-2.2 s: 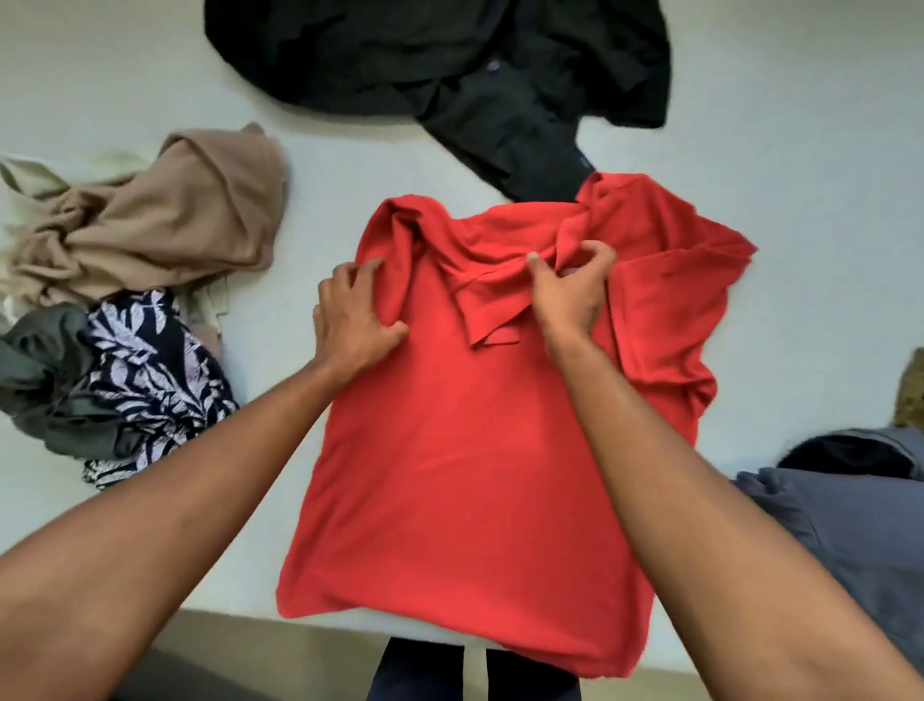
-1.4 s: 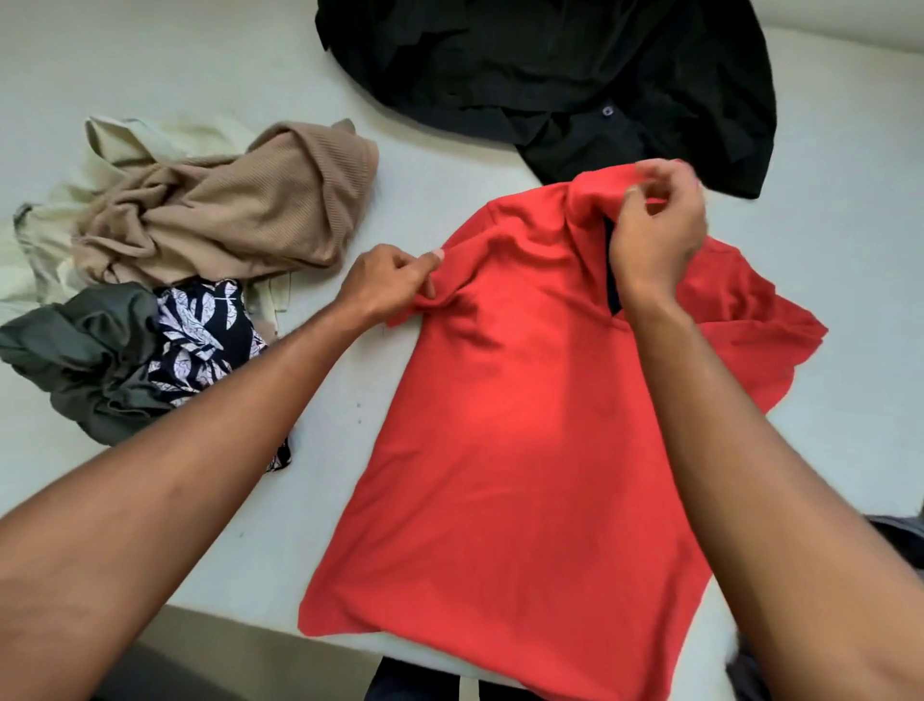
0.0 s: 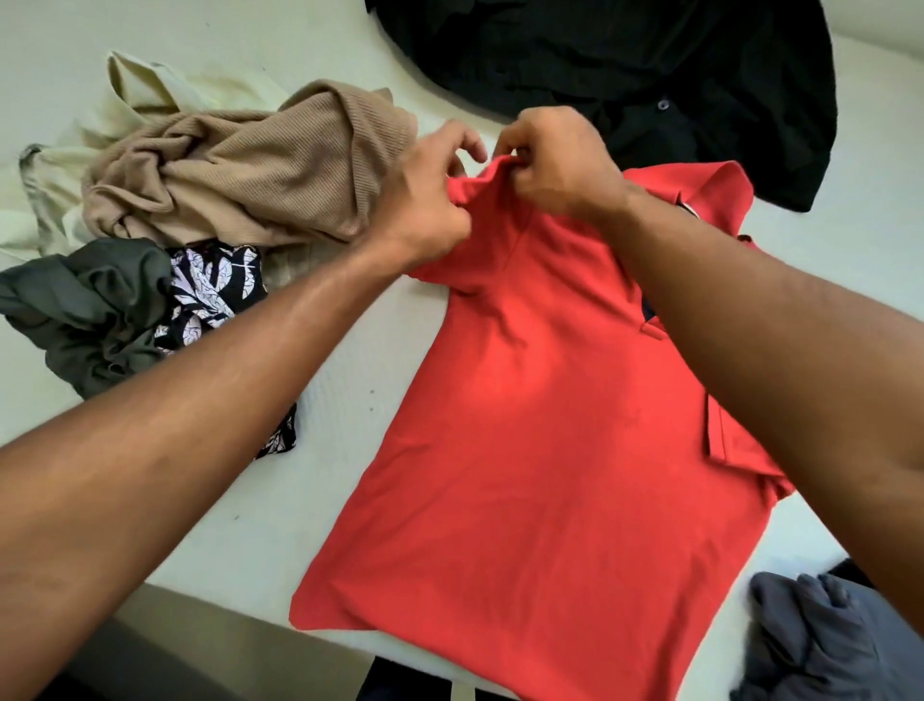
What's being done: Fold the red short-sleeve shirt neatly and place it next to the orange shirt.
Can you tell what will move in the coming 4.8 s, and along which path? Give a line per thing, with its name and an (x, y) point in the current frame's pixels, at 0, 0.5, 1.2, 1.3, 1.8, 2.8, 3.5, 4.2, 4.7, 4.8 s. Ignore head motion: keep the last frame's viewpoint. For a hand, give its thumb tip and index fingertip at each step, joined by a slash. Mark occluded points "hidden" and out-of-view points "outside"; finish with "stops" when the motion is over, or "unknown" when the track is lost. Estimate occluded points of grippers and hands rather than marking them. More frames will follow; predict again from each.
red short-sleeve polo shirt: (563, 412) (592, 443) (583, 443) (576, 451) (659, 517) (682, 469) (677, 477) (696, 490) (687, 496) (686, 497)
left hand: (464, 215)/(481, 180) (552, 333)/(532, 333) (396, 551)/(386, 519) (379, 577)/(382, 544) outside/(563, 664) (538, 655)/(517, 607) outside outside (505, 678)/(487, 684) (513, 689)/(497, 695)
right hand: (526, 176)/(501, 167) (604, 276)/(590, 252) (554, 265)/(539, 254) (575, 260)/(558, 258) (761, 333)/(741, 320) (665, 686)/(701, 643) outside outside outside outside

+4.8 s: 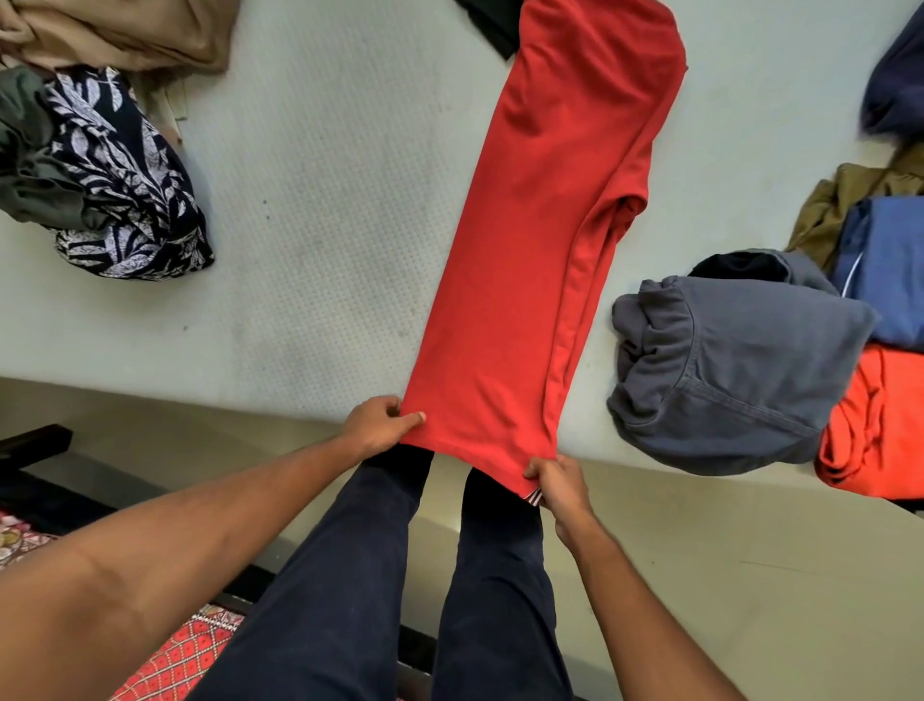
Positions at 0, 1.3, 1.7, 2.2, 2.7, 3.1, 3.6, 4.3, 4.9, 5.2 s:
red short-sleeve polo shirt: (541, 238) (608, 77) (606, 74) (507, 280) (502, 268) (517, 251) (520, 263) (507, 281) outside outside
left hand: (423, 418)/(414, 428) (509, 234)/(522, 187) (499, 193)/(529, 173) (415, 314)/(422, 330) (461, 185)/(479, 175) (482, 288)/(499, 232) (499, 289)/(504, 219) (469, 288)/(506, 264) (890, 519)/(902, 512) outside
right hand: (525, 473)/(531, 467) (585, 242)/(585, 199) (592, 230)/(586, 197) (527, 372)/(523, 376) (597, 240)/(587, 226) (487, 286)/(501, 259) (540, 282)/(574, 251) (527, 313)/(521, 282) outside outside

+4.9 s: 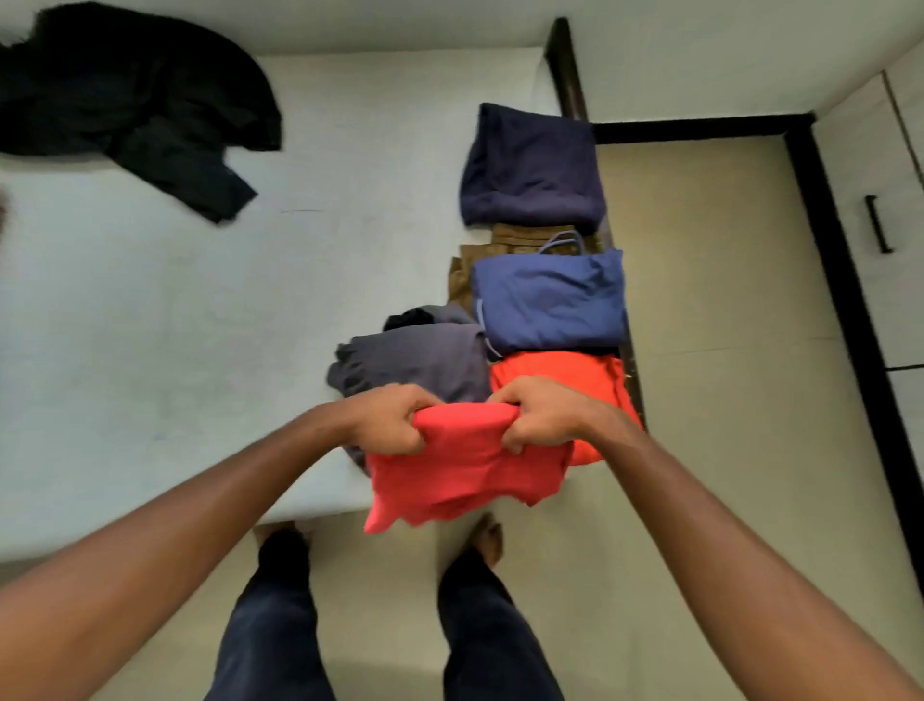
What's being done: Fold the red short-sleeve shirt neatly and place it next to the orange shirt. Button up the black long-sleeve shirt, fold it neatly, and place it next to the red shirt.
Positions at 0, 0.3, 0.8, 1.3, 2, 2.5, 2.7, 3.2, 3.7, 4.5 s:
red short-sleeve polo shirt: (462, 455) (575, 353) (558, 394) (541, 393) (601, 391) stops
black long-sleeve button-up shirt: (137, 94) (137, 94) (137, 94) (137, 94) (137, 94) (137, 94) (193, 104) (171, 189) (227, 293) (224, 314)
left hand: (408, 446)/(433, 442) (549, 410)/(576, 371) (569, 427)/(567, 379) (561, 409)/(548, 365) (197, 354)/(186, 336) (137, 313)/(74, 245) (144, 313)/(78, 245) (133, 310)/(88, 262) (33, 289)/(37, 284) (23, 265)/(7, 277)
right hand: (518, 449)/(496, 440) (646, 413)/(609, 366) (588, 429)/(592, 385) (563, 402)/(568, 370) (294, 321)/(290, 315) (145, 196)/(132, 149) (162, 164)/(157, 141) (162, 338)/(162, 340) (105, 318)/(116, 302) (60, 227)/(44, 221)

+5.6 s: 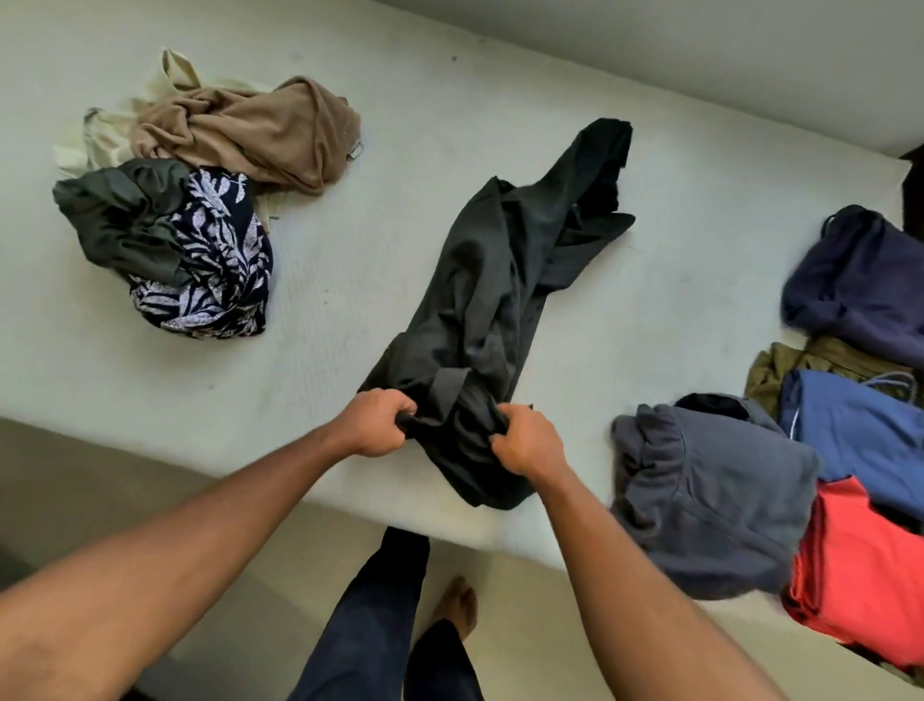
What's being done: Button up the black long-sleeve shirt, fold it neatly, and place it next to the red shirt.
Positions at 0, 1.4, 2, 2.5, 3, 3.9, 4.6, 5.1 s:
black long-sleeve button-up shirt: (484, 318) (472, 229) (480, 211) (441, 218) (429, 229) (448, 264) (443, 275) (444, 286)
left hand: (389, 435)/(393, 435) (454, 319)/(424, 318) (426, 335)/(423, 339) (304, 317)/(283, 292) (384, 407)/(386, 365) (386, 432)/(389, 433) (476, 410)/(478, 406) (494, 514)/(498, 514)
right hand: (496, 440)/(488, 426) (523, 285)/(566, 255) (600, 189)/(607, 204) (461, 357)/(474, 345) (477, 343)/(467, 339) (571, 418)/(574, 420) (587, 367)/(579, 362) (512, 437)/(508, 422)

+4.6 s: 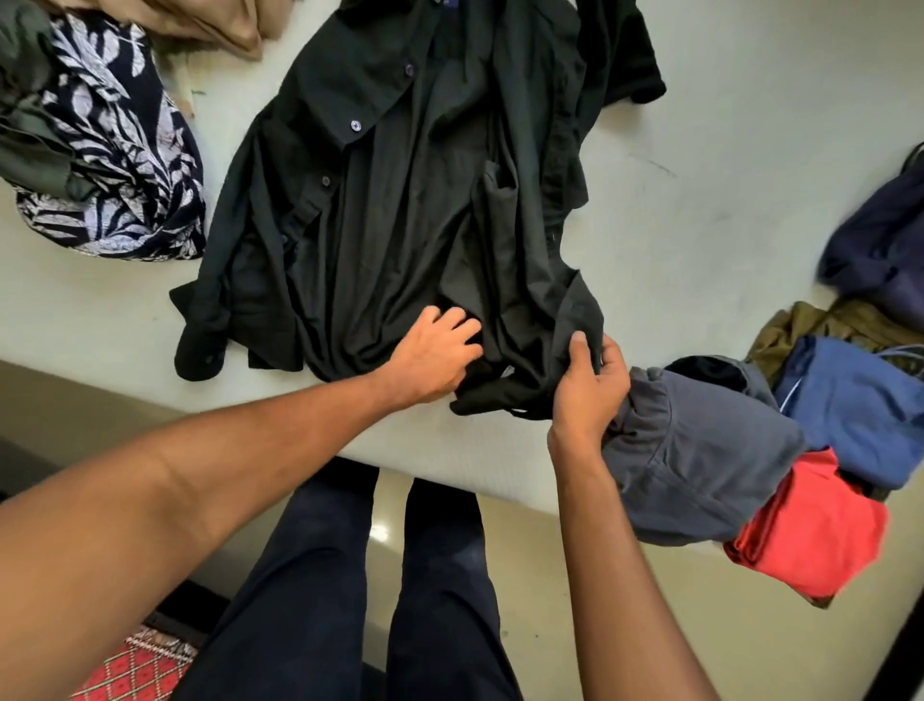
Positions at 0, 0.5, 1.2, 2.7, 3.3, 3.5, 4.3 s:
black long-sleeve button-up shirt: (426, 195) (427, 207) (424, 193) (424, 193) (418, 191) (420, 185) (419, 214)
left hand: (455, 367)/(458, 360) (466, 471)/(471, 468) (421, 228)/(424, 232) (301, 309)/(285, 282) (273, 239)/(257, 229) (258, 216)/(240, 223) (357, 403)/(357, 372)
right hand: (583, 341)/(575, 334) (490, 409)/(488, 387) (499, 196)/(497, 198) (396, 289)/(402, 282) (408, 399)/(425, 377) (413, 409)/(418, 390) (377, 452)/(377, 442)

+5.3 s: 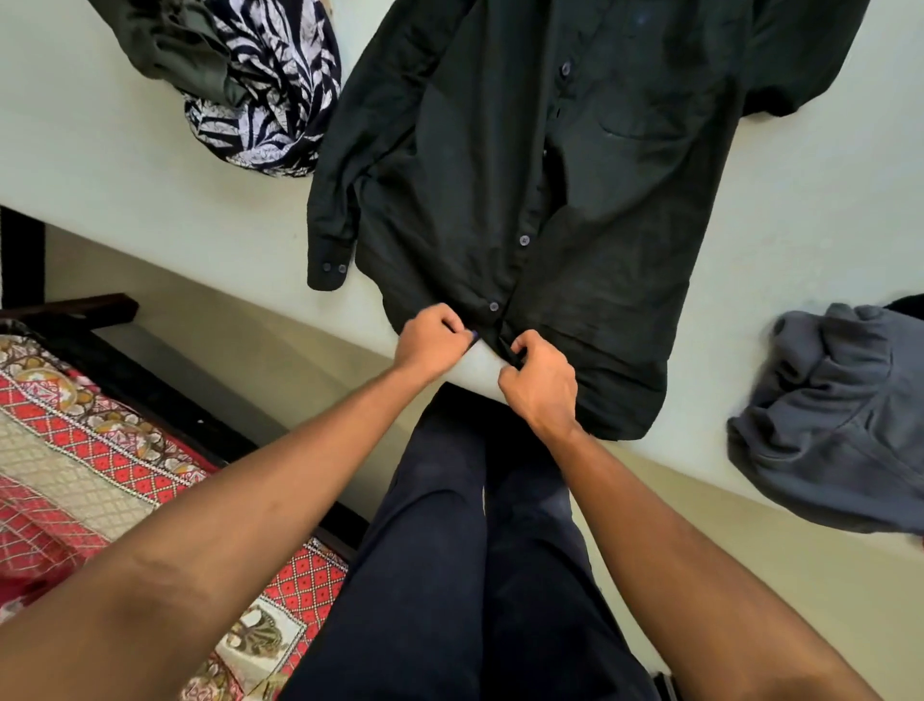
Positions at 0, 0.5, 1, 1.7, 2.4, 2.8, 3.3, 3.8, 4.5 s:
black long-sleeve button-up shirt: (549, 159) (545, 172) (541, 171) (544, 173) (545, 169) (549, 172) (551, 156) (547, 155) (563, 129)
left hand: (461, 336)/(453, 336) (467, 354)/(452, 329) (456, 349)/(449, 346) (486, 320)/(472, 315) (498, 306)/(497, 300) (498, 306)/(500, 301) (515, 303)/(516, 294) (512, 297)/(516, 288) (516, 288)/(521, 281)
right hand: (515, 370)/(513, 354) (511, 367)/(505, 360) (553, 382)/(550, 368) (524, 346)/(552, 337) (533, 343)/(543, 342) (540, 339)/(541, 342) (548, 304)/(553, 296) (524, 312)/(526, 301) (525, 294)/(526, 291)

